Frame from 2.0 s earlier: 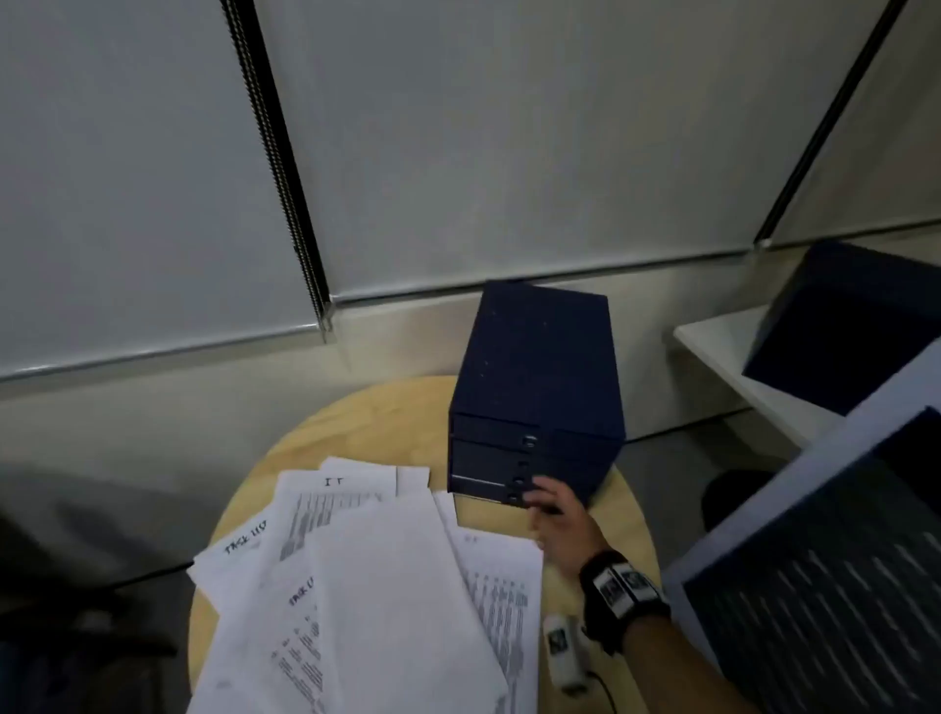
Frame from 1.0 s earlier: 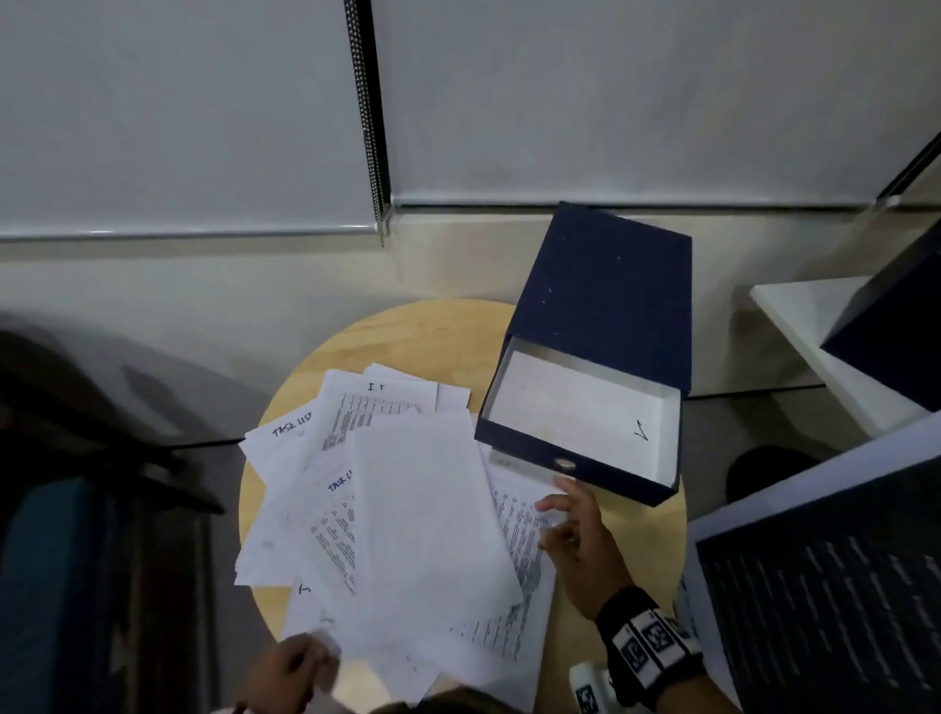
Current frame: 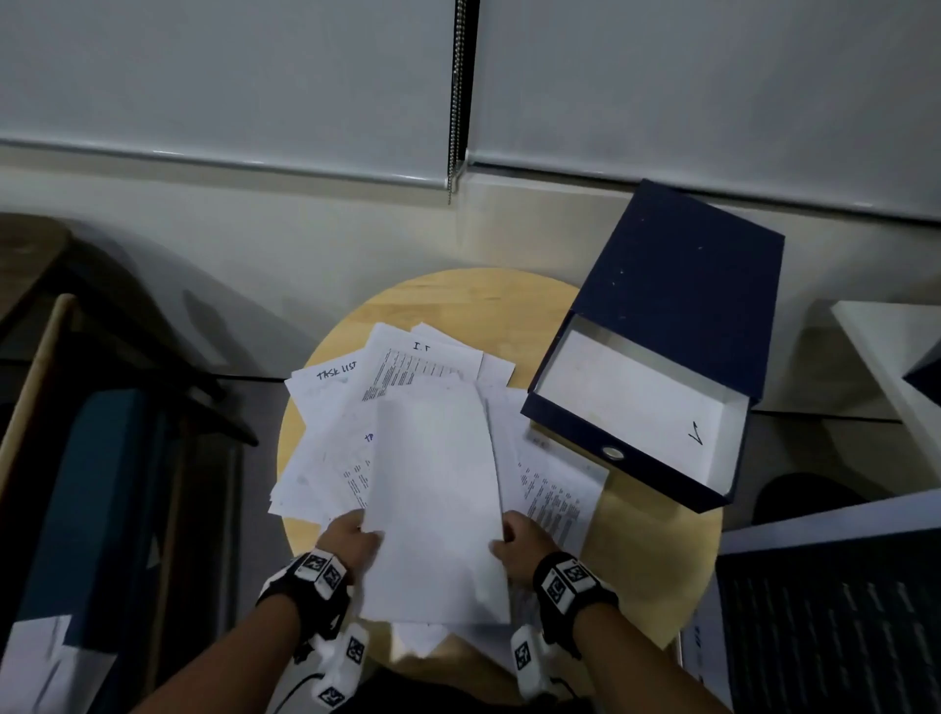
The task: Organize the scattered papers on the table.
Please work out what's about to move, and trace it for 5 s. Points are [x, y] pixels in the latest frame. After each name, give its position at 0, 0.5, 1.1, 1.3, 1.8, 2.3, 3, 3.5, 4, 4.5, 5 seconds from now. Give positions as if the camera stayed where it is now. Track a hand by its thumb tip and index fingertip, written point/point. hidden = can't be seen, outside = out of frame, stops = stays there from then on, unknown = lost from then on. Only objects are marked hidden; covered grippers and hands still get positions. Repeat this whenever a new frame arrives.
stack of white papers: [434, 504] [325, 488] [408, 487] [411, 482] [444, 492] [383, 491] [372, 473] [413, 433] [408, 427] [348, 463] [325, 504]
blank white sheets: [506, 442] [456, 475] [485, 487] [487, 489] [507, 499] [446, 484] hidden hidden hidden hidden hidden
printed sheets headed HR: [553, 508] [553, 508] [553, 508] [553, 508] [553, 508] [517, 532] [461, 465] [436, 415] [409, 417] [344, 461] [324, 499]
sheets headed TASK LIST in blue ink: [350, 474] [350, 474] [350, 474] [350, 474] [350, 474] [350, 474] [350, 474] [350, 474] [350, 474] [350, 474] [444, 505]
left hand: [380, 535]/[383, 534] [265, 544]/[258, 552] [350, 515]/[341, 516] [341, 509]/[347, 505] [390, 521]/[377, 507] [333, 534]/[317, 520] [321, 515]/[320, 502] [345, 478]/[349, 447] [325, 434]/[333, 422] [293, 491]/[286, 472] [265, 531]/[260, 516]
right hand: [493, 542]/[498, 542] [486, 508]/[530, 485] [501, 519]/[495, 521] [498, 525]/[497, 508] [514, 527]/[507, 509] [546, 538]/[587, 539] [525, 440]/[522, 438] [507, 388]/[514, 367] [472, 404]/[477, 378] [461, 453]/[460, 450] [474, 531]/[500, 481]

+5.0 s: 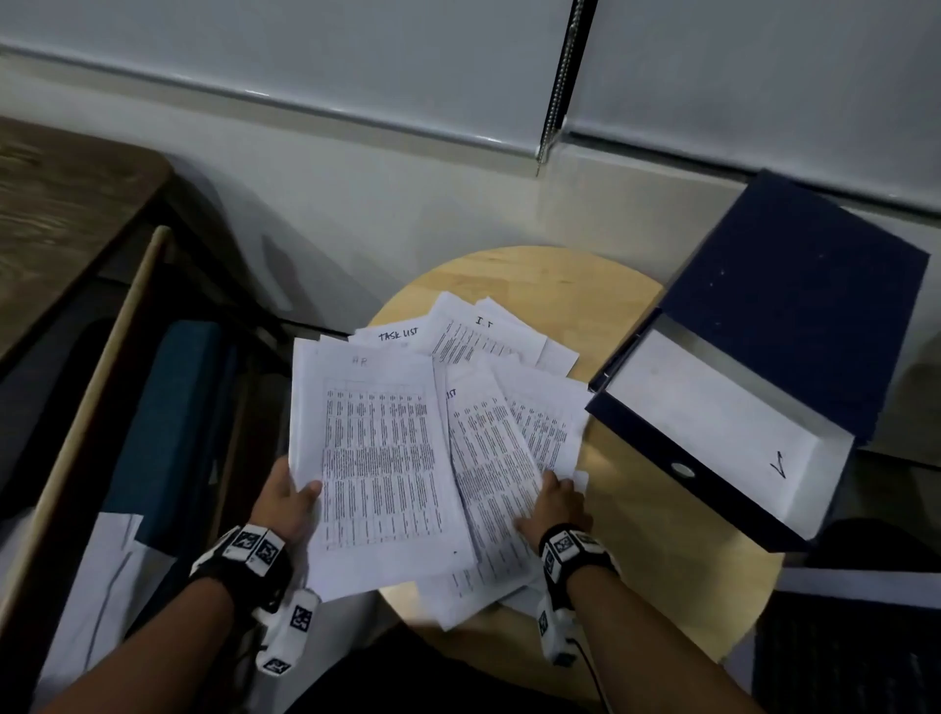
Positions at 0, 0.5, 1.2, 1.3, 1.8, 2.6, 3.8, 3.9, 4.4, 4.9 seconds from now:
stack of white papers: [376, 465] [387, 454] [359, 466] [357, 469] [344, 472] [360, 465] [385, 444] [384, 447] [373, 435] [443, 420]
printed sheets headed HR: [382, 465] [394, 453] [365, 466] [362, 467] [348, 470] [368, 510] hidden hidden hidden hidden
sheets headed TASK LIST in blue ink: [488, 486] [493, 477] [472, 483] [469, 482] [461, 488] [451, 333] [393, 449] [390, 450] [380, 438] hidden
sheets with upside-down TASK LIST label: [544, 424] [544, 424] [544, 424] [544, 424] [544, 424] hidden [508, 460] [507, 458] [503, 389] [458, 421]
left hand: [318, 480]/[315, 465] [331, 471]/[327, 452] [303, 485]/[294, 469] [303, 484]/[293, 466] [290, 486]/[278, 472] [325, 464]/[317, 436] [339, 469]/[338, 441] [339, 471]/[334, 445] [323, 464]/[313, 441] [387, 445]/[372, 403]
right hand: [515, 518]/[548, 473] [522, 521]/[550, 491] [488, 518]/[532, 482] [489, 517]/[527, 481] [499, 519]/[514, 487] [510, 376]/[526, 356] [512, 508]/[568, 495] [522, 506]/[559, 493] [556, 424]/[551, 403] [515, 437]/[529, 412]

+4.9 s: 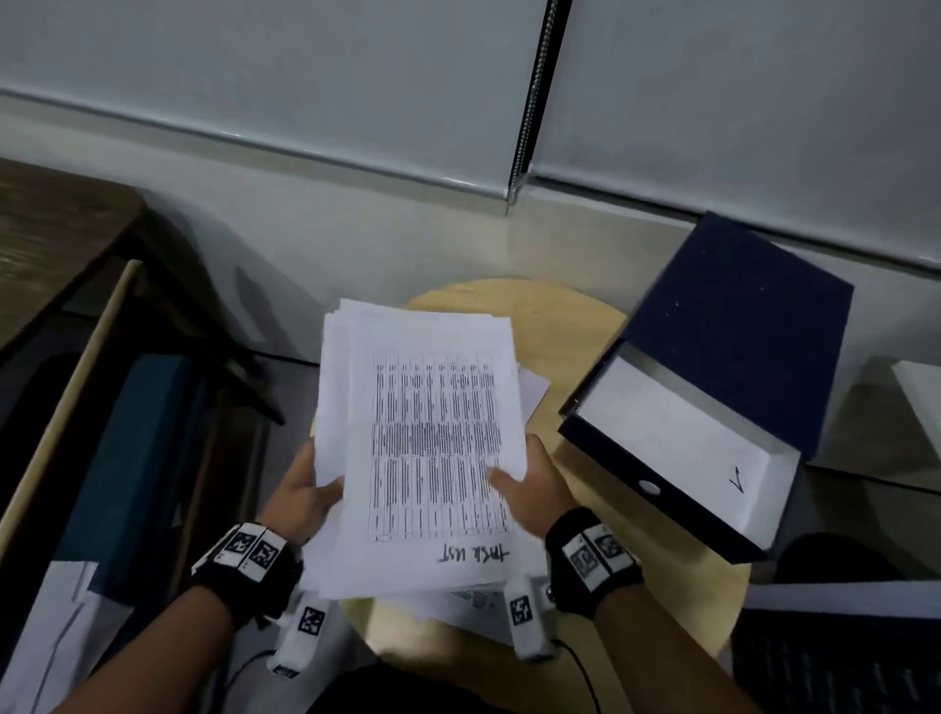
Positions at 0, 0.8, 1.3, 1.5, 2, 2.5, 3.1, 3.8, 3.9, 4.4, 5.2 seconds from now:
stack of white papers: [421, 449] [510, 441] [518, 437] [517, 437] [500, 429] [508, 423] [501, 479] [446, 446] [444, 445] [429, 445] [324, 477]
sheets with upside-down TASK LIST label: [435, 449] [511, 443] [517, 440] [515, 440] [501, 431] [508, 424] [495, 501] hidden hidden hidden hidden
printed sheets headed IT: [463, 608] [426, 541] [419, 524] [412, 527] [397, 507] [378, 457] [387, 317] [444, 427] [443, 423] [432, 425] [334, 456]
sheets headed TASK LIST in black ink: [420, 421] [420, 421] [420, 421] [420, 421] [420, 421] [420, 421] [420, 421] hidden hidden hidden [463, 489]
left hand: [365, 475]/[349, 434] [355, 516]/[360, 514] [357, 503]/[344, 504] [337, 517]/[328, 512] [365, 509]/[346, 521] [316, 436]/[313, 419] [305, 301]/[304, 310] [393, 408]/[354, 371] [395, 397]/[367, 370] [376, 474]/[384, 461] [286, 492]/[273, 513]
right hand: [491, 464]/[504, 438] [568, 480]/[560, 454] [570, 484]/[563, 462] [566, 482]/[561, 461] [551, 477]/[546, 457] [560, 471]/[554, 449] [539, 472]/[535, 452] [527, 471]/[511, 461] [527, 466]/[511, 461] [496, 487]/[493, 449] [488, 543]/[554, 493]

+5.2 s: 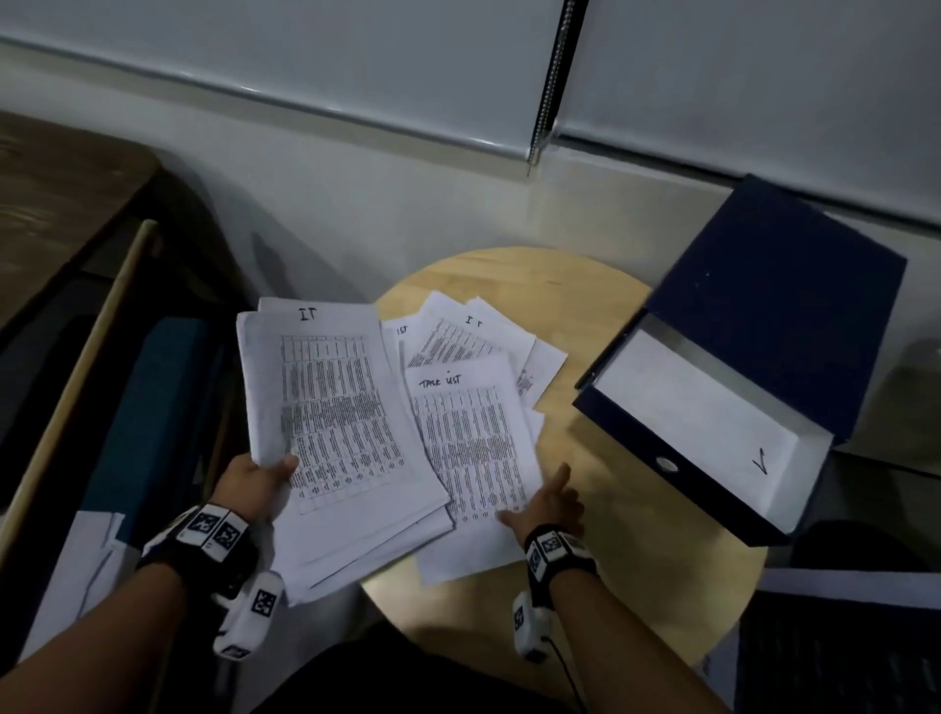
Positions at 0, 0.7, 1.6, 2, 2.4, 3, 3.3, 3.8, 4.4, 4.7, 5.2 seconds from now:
stack of white papers: [335, 442] [355, 441] [397, 413] [410, 427] [411, 417] [394, 435] [340, 425] [325, 432] [308, 427] [327, 442] [380, 417]
printed sheets headed IT: [341, 420] [361, 423] [381, 342] [315, 351] [308, 346] hidden hidden hidden hidden hidden hidden
sheets headed TASK LIST in black ink: [473, 459] [478, 447] [425, 399] [436, 404] [439, 390] [404, 420] [351, 410] [337, 417] [320, 412] [290, 370] hidden
printed sheets headed I.T: [462, 336] [462, 336] [462, 336] [462, 336] [462, 336] [462, 336] [475, 367] [466, 358] [478, 272] [402, 259] [362, 338]
left hand: [297, 454]/[285, 475] [316, 452]/[305, 469] [344, 431]/[339, 436] [354, 437]/[361, 444] [343, 426]/[360, 421] [364, 450]/[351, 470] [306, 445]/[300, 452] [296, 449]/[291, 459] [281, 447]/[277, 451] [306, 423]/[307, 418] [339, 416]/[337, 431]
right hand: [497, 513]/[567, 467] [539, 474]/[541, 456] [509, 421]/[503, 404] [514, 451]/[506, 430] [519, 443]/[502, 418] [451, 479]/[471, 407] [477, 450]/[495, 445] [441, 443]/[491, 446] [505, 382]/[508, 370] [472, 371]/[483, 334] [441, 445]/[447, 416]

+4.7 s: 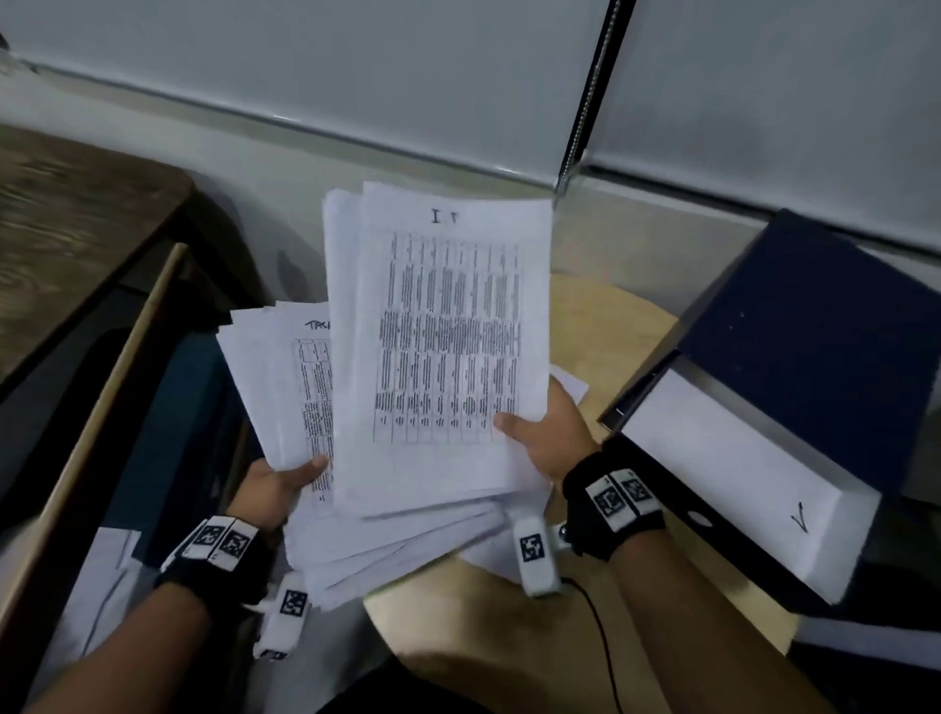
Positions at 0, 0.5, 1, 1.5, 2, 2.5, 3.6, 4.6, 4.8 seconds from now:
stack of white papers: [346, 478] [400, 455] [355, 476] [345, 469] [365, 445] [424, 439] [395, 448] [344, 467] [337, 475]
printed sheets headed I.T: [445, 346] [399, 425] [379, 442] [363, 438] [374, 425] hidden hidden hidden hidden
untitled sheets with printed table: [497, 552] [497, 552] [478, 480] [474, 467] [499, 275] [442, 409] [403, 422] [353, 444] [347, 452]
sheets with upside-down IT label: [566, 387] [566, 387] [566, 387] [566, 387] [566, 387] [566, 387] [521, 428] [513, 439] [505, 428]
left hand: [326, 459]/[326, 452] [360, 454]/[356, 469] [320, 492]/[316, 497] [312, 480]/[307, 486] [339, 449]/[330, 453] [367, 457]/[364, 453] [349, 462]/[339, 476] [303, 483]/[296, 489] [298, 491]/[290, 494]
right hand: [496, 412]/[508, 374] [461, 484]/[467, 453] [509, 479]/[528, 423] [531, 464]/[523, 440] [581, 345]/[565, 339] [512, 460]/[513, 420] [516, 479]/[553, 492] [534, 464]/[568, 474] [502, 448]/[555, 466]

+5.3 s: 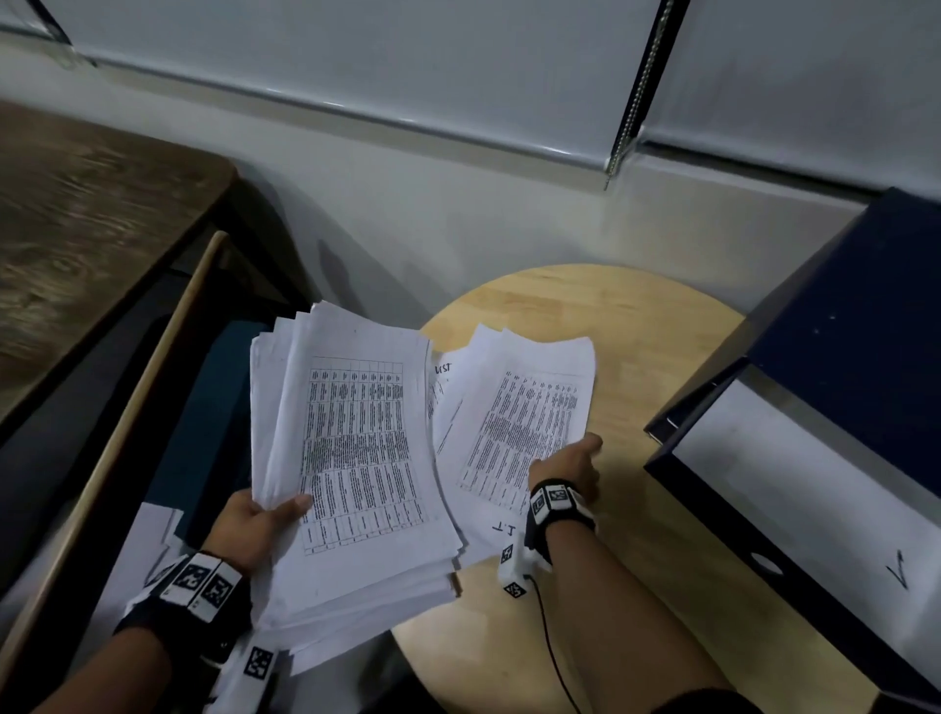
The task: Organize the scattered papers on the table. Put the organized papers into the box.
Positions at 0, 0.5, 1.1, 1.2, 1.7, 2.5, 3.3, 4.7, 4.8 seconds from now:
stack of white papers: [354, 478] [346, 479] [403, 473] [434, 467] [441, 464] [375, 478] [378, 457] [546, 458] [554, 475]
untitled sheets with printed table: [360, 453] [352, 453] [336, 355] hidden hidden hidden hidden hidden hidden
sheets with upside-down IT label: [518, 439] [530, 435] [473, 411] [468, 451] [447, 466] [382, 475] [389, 441] hidden hidden
sheets headed TASK LIST in black ink: [444, 383] [444, 383] hidden hidden hidden [501, 464] [539, 260] hidden hidden
left hand: [312, 499]/[306, 499] [306, 496]/[295, 504] [343, 485]/[351, 477] [357, 488]/[357, 501] [379, 498]/[394, 482] [329, 484]/[315, 467] [343, 461]/[332, 444] [467, 463]/[458, 433] [479, 473]/[478, 431]
right hand: [541, 470]/[581, 447] [588, 449]/[588, 422] [534, 409]/[551, 374] [523, 454]/[547, 409] [498, 475]/[539, 431] [526, 509]/[578, 469] [599, 380]/[608, 345] [601, 503]/[611, 485] [601, 503]/[610, 491]

